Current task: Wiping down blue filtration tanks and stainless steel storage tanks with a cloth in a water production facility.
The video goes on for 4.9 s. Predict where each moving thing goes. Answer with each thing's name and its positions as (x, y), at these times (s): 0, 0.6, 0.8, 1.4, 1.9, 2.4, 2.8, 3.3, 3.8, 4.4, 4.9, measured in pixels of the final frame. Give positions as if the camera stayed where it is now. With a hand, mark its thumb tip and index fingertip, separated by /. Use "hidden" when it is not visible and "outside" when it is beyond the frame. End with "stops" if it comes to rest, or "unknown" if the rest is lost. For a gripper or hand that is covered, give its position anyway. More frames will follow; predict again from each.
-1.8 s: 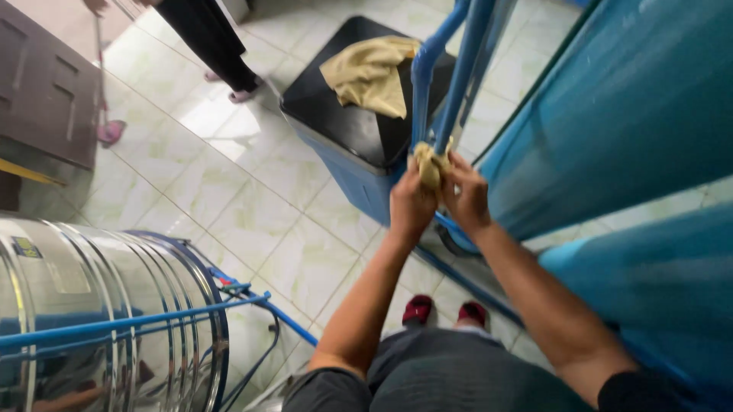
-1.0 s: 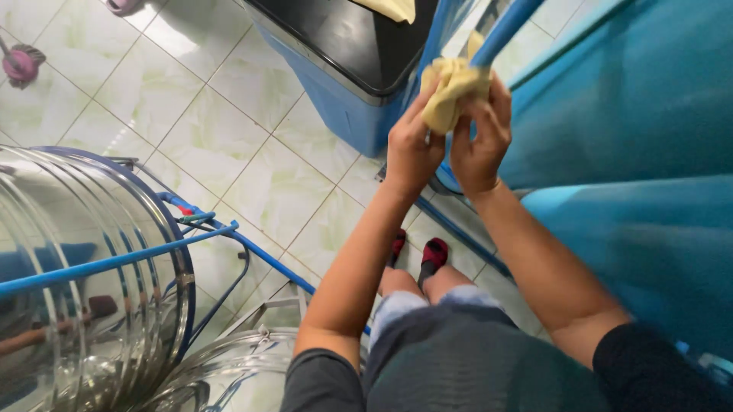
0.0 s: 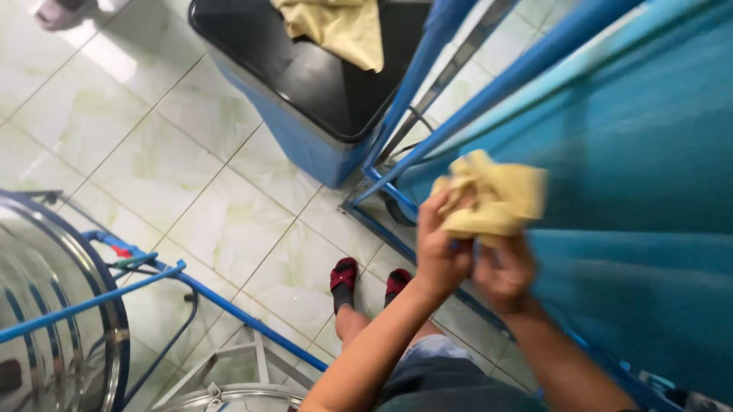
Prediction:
yellow cleaning cloth: (490, 197) outside (661, 31) outside (617, 182) (487, 129) (522, 202) (673, 255) (560, 154) (722, 221) outside
left hand: (470, 229)/(467, 200) (620, 217)/(642, 157) (578, 181)/(561, 117) outside (605, 274)/(596, 228) (486, 194)/(477, 187) (545, 252)/(536, 244) (669, 319)/(679, 282) (596, 251)/(586, 210) (700, 284)/(716, 257) outside
right hand: (483, 241)/(485, 227) (661, 89)/(724, 46) (599, 88)/(617, 62) outside (587, 229)/(599, 198) (467, 168)/(472, 142) (520, 242)/(515, 216) (674, 287)/(682, 254) (545, 189)/(558, 143) (727, 272)/(726, 236) outside

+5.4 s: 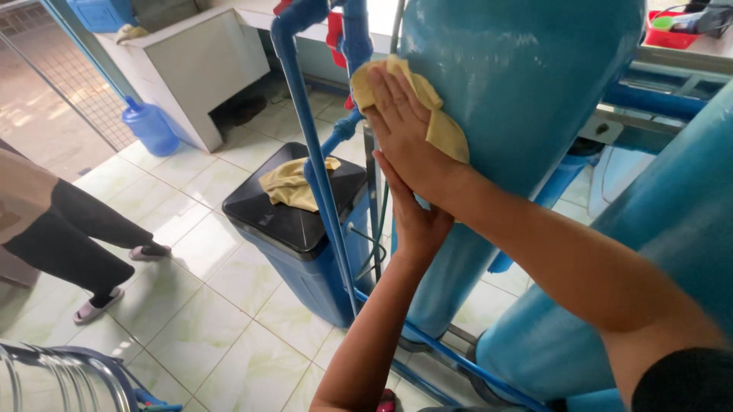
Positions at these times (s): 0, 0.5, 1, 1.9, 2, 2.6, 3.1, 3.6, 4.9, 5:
yellow cleaning cloth: (418, 103) (645, 13) (542, 174) (520, 210) (474, 227) (509, 230) (523, 226) (421, 248) (441, 278) (418, 273)
left hand: (459, 188)/(377, 156) (618, 140)/(613, 93) (485, 251)/(524, 232) (427, 265)/(451, 257) (392, 270)/(412, 263) (463, 262)/(484, 244) (485, 269)/(502, 243) (369, 269)/(386, 257) (393, 290)/(408, 277) (374, 288)/(388, 278)
right hand: (377, 137)/(367, 93) (610, 61)/(625, 20) (489, 208)/(520, 175) (484, 219)/(515, 208) (435, 235)/(469, 221) (510, 238)/(519, 225) (528, 214)/(527, 206) (406, 244)/(437, 250) (438, 274)/(440, 275) (413, 270)/(431, 274)

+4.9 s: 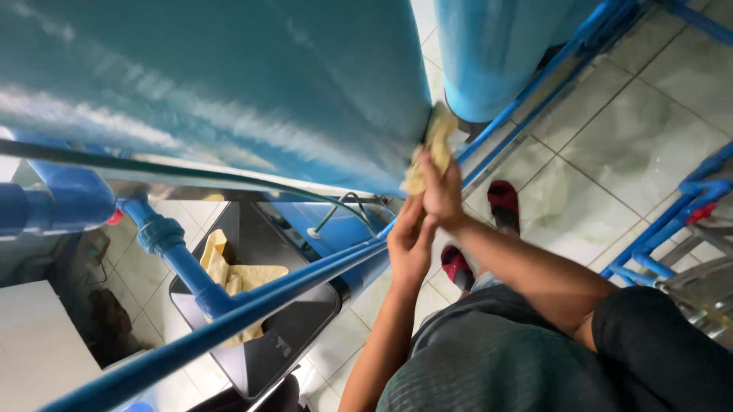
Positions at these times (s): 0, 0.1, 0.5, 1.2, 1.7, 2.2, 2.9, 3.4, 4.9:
yellow cleaning cloth: (432, 149) (418, 178) (429, 159) (440, 139) (396, 208) (423, 186) (413, 198) (404, 191) (351, 155)
left hand: (438, 219)/(423, 193) (427, 243)/(414, 218) (442, 204)/(423, 178) (452, 192)/(433, 169) (422, 248)/(402, 224) (448, 190)/(430, 172) (423, 232)/(413, 215) (400, 259)/(409, 238) (502, 224)/(418, 253)
right hand: (428, 152)/(425, 149) (415, 184)/(422, 160) (449, 128)/(431, 139) (441, 124)/(431, 134) (422, 180)/(408, 186) (448, 151)/(431, 161) (428, 176)/(414, 182) (371, 266)/(364, 244) (405, 190)/(350, 188)

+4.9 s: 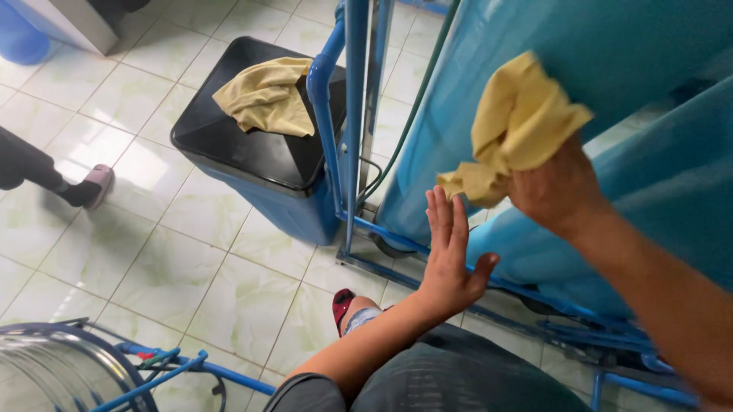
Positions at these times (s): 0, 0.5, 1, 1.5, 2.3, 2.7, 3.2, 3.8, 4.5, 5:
yellow cleaning cloth: (518, 126) (450, 69) (428, 26) (641, 58) outside outside outside outside outside (586, 141)
left hand: (494, 253)/(459, 199) (488, 188)/(465, 144) (459, 142)/(441, 103) (599, 194)/(606, 165) (472, 80)/(492, 49) (463, 96)/(462, 50) (635, 135)/(688, 107) (653, 70)/outside (686, 81)/(728, 14) (528, 209)/(551, 176)
right hand: (496, 175)/(491, 135) (434, 135)/(442, 94) (423, 95)/(432, 75) (609, 139)/(620, 85) (487, 14)/outside (446, 35)/outside outside outside outside (557, 158)/(578, 128)

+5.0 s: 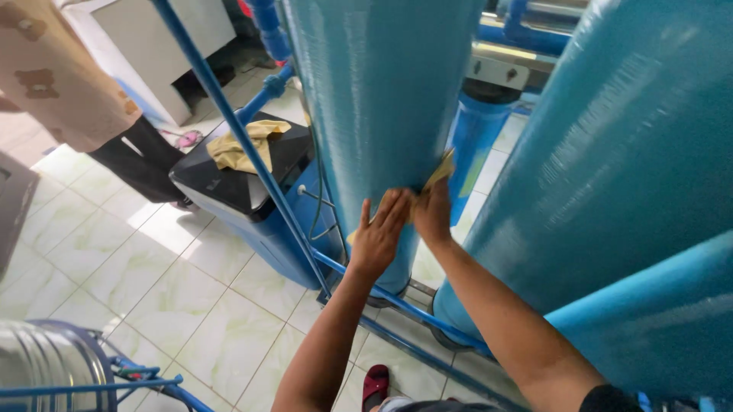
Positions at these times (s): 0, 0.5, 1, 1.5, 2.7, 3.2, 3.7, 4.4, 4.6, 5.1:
yellow cleaning cloth: (435, 174) (693, 171) outside (607, 66) outside (573, 42) (572, 155) (553, 227) (490, 192) (465, 207)
left hand: (391, 228)/(406, 201) (582, 275)/(588, 228) (608, 236)/(616, 182) (520, 134)/(523, 79) outside (562, 162)/(559, 118) (566, 230)/(561, 199) (539, 300)/(543, 264) (497, 266)/(498, 238) (479, 259)/(473, 235)
right hand: (417, 188)/(434, 165) (601, 239)/(688, 190) (640, 160)/outside (531, 35)/outside outside (528, 109)/(537, 54) (538, 200)/(531, 173) (569, 279)/(558, 262) (493, 238)/(491, 211) (460, 237)/(466, 226)

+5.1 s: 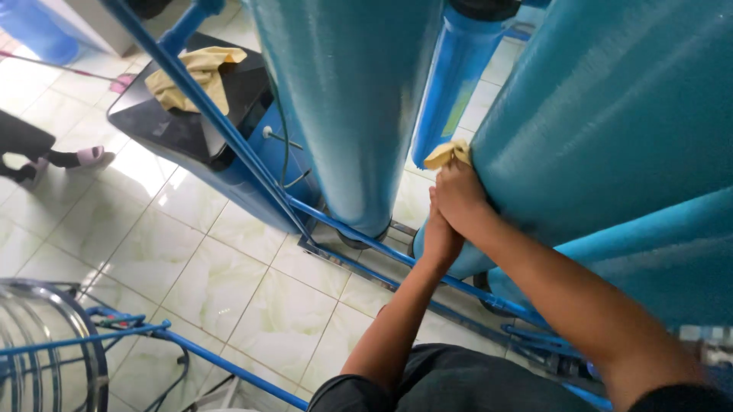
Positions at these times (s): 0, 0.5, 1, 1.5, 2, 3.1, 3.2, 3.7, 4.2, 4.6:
yellow cleaning cloth: (448, 156) (541, 246) outside outside outside outside outside outside (708, 181) outside
left hand: (460, 214)/(455, 188) (555, 283)/(537, 251) outside outside outside (629, 257)/(694, 231) (669, 250)/outside (666, 257)/(732, 221) (473, 214)/(526, 205) (657, 235)/outside
right hand: (441, 190)/(449, 177) (541, 287)/(525, 262) outside outside (656, 210)/(723, 194) (687, 243)/(716, 211) outside outside (597, 174)/(698, 168) outside

